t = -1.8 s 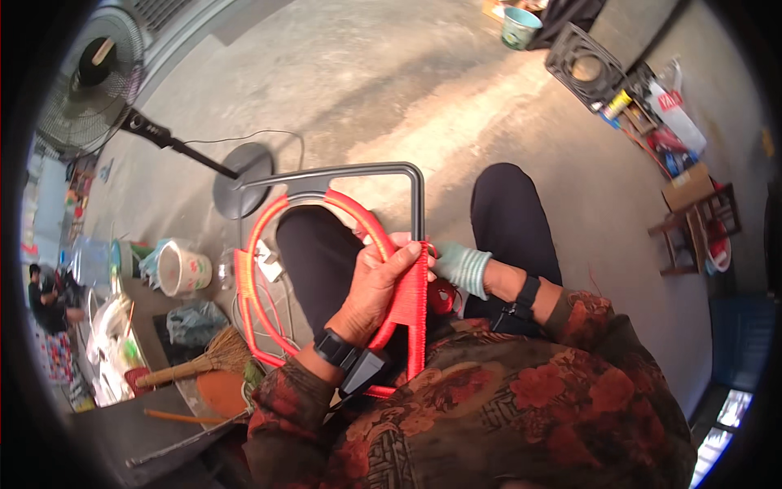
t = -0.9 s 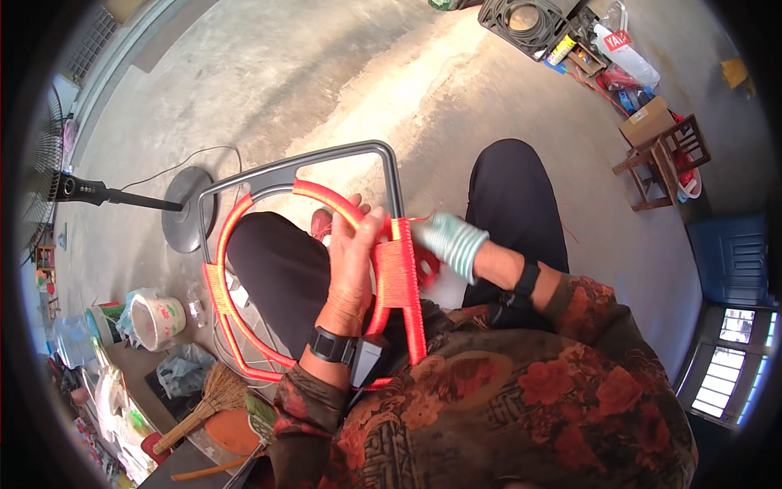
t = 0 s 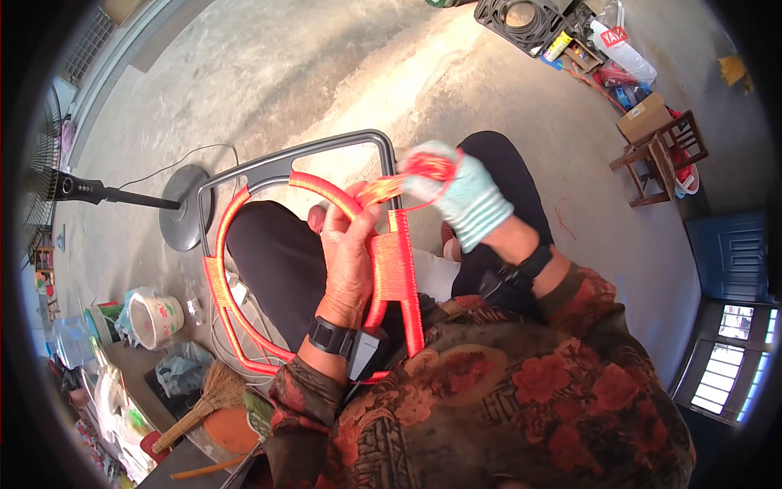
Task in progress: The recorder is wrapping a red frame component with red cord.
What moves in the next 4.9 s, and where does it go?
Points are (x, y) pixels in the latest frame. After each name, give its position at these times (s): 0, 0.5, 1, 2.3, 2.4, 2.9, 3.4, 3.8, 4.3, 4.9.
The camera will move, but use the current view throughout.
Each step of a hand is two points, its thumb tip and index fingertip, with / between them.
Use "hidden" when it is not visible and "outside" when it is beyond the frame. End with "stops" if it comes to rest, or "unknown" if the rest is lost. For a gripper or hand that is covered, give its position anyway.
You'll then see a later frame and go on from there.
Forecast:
bundle of red cord: (409, 175) (577, 176) (453, 232) (473, 194) (454, 157) (346, 162) (567, 175) (564, 186) (421, 220) (382, 216)
left hand: (374, 210)/(372, 196) (369, 213)/(377, 211) (369, 202)/(375, 201) (395, 218)/(399, 218) (393, 215)/(395, 211) (365, 208)/(374, 202) (379, 215)/(378, 212) (380, 217)/(373, 212) (376, 209)/(377, 209) (363, 205)/(364, 198)
right hand: (401, 188)/(405, 171) (588, 150)/(584, 152) (426, 214)/(426, 224) (459, 182)/(466, 156) (455, 173)/(455, 141) (400, 184)/(400, 160) (591, 137)/(567, 143) (566, 157)/(547, 149) (396, 218)/(412, 232) (388, 197)/(385, 210)

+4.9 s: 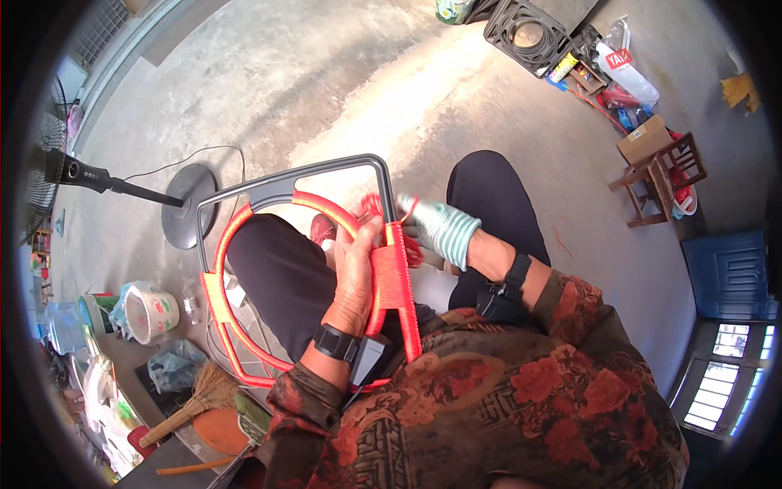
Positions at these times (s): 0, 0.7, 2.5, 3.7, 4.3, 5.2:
bundle of red cord: (389, 227) (438, 210) (446, 146) (562, 195) (449, 223) (460, 289)
left hand: (372, 215)/(372, 208) (381, 220)/(380, 214) (383, 223)/(372, 210) (387, 220)/(383, 214) (388, 224)/(384, 219) (393, 218)/(391, 215)
right hand: (396, 209)/(391, 222) (464, 182)/(454, 181) (444, 160)/(449, 134) (570, 153)/(546, 164) (417, 205)/(410, 192) (416, 253)/(415, 252)

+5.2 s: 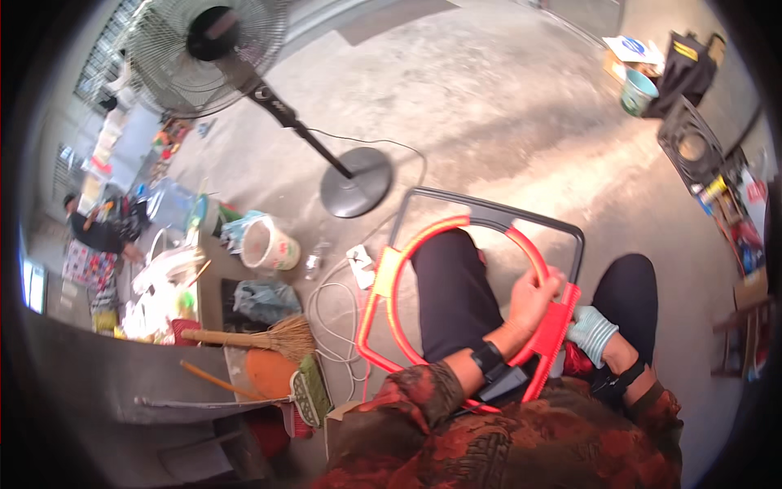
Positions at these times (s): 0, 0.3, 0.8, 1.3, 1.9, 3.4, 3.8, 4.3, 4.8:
black frame partly wrapped in red cord: (467, 301) (463, 297) (461, 305) (474, 290) (470, 301) (475, 288) (479, 286) (473, 290) (471, 289)
bundle of red cord: (574, 359) (561, 263) (560, 267) (572, 258) (609, 301) (580, 298) (597, 305) (583, 231) (559, 227)
left hand: (556, 278)/(553, 275) (554, 274)/(552, 275) (552, 279)/(553, 269) (533, 259)/(541, 253) (576, 284)/(572, 281) (552, 276)/(549, 279) (557, 278)/(559, 282) (543, 275)/(541, 264) (548, 273)/(551, 260)
right hand: (557, 315)/(554, 314) (581, 236)/(567, 236) (547, 282)/(560, 252) (565, 258)/(566, 246) (626, 284)/(632, 284) (572, 264)/(568, 280) (607, 260)/(591, 269) (594, 256)/(596, 225) (579, 251)/(590, 231)

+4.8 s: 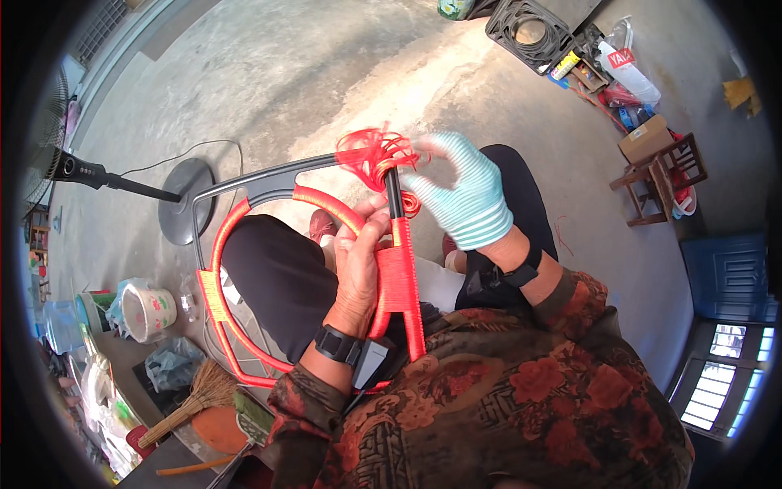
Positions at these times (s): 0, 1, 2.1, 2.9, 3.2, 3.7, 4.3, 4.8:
bundle of red cord: (376, 159) (498, 221) (506, 205) (370, 197) (416, 197) (538, 228) (444, 147) (384, 172)
left hand: (383, 216)/(384, 198) (394, 219)/(391, 213) (384, 214)/(390, 210) (385, 219)/(379, 205) (381, 214)/(375, 199) (389, 212)/(390, 208) (393, 211)/(392, 209) (387, 212)/(383, 200)
right hand: (407, 178)/(414, 149) (460, 206)/(454, 194) (507, 178)/(496, 181) (385, 213)/(392, 183) (444, 196)/(441, 181) (535, 173)/(523, 192) (448, 161)/(443, 135) (402, 181)/(392, 159)

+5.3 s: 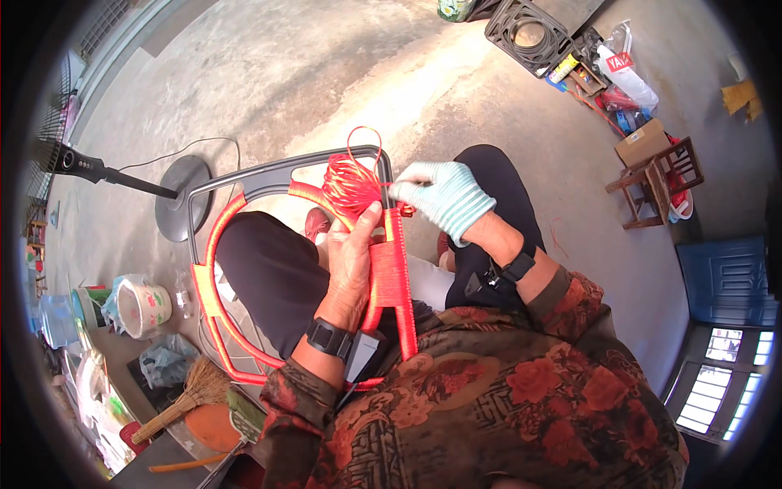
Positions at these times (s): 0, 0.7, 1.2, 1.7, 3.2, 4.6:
bundle of red cord: (352, 186) (381, 177) (446, 151) (447, 206) (413, 260) (566, 185)
left hand: (375, 205)/(378, 200) (371, 204)/(370, 191) (383, 208)/(381, 196) (391, 212)/(390, 208) (367, 210)/(358, 197) (375, 206)/(377, 209)
right hand: (397, 190)/(400, 187) (408, 205)/(398, 186) (487, 133)/(472, 135) (432, 203)/(429, 187) (392, 240)/(394, 214) (572, 156)/(567, 152)

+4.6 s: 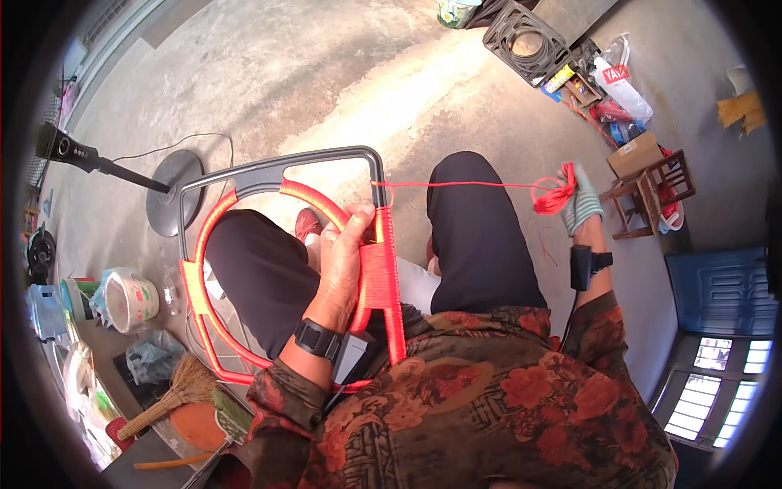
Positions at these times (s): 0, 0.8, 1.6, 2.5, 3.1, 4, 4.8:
bundle of red cord: (557, 193) (437, 222) (435, 244) (350, 163) (556, 195) (464, 217) (354, 196)
left hand: (368, 208)/(370, 212) (377, 214)/(374, 211) (378, 217)/(379, 219) (368, 211)/(373, 197) (386, 219)/(380, 219) (378, 213)/(376, 215) (363, 214)/(364, 204)
right hand: (564, 164)/(559, 160) (444, 157)/(438, 180) (413, 194)/(409, 206) (399, 189)/(400, 172) (572, 140)/(545, 142) (439, 187)/(432, 194) (410, 155)/(396, 157)

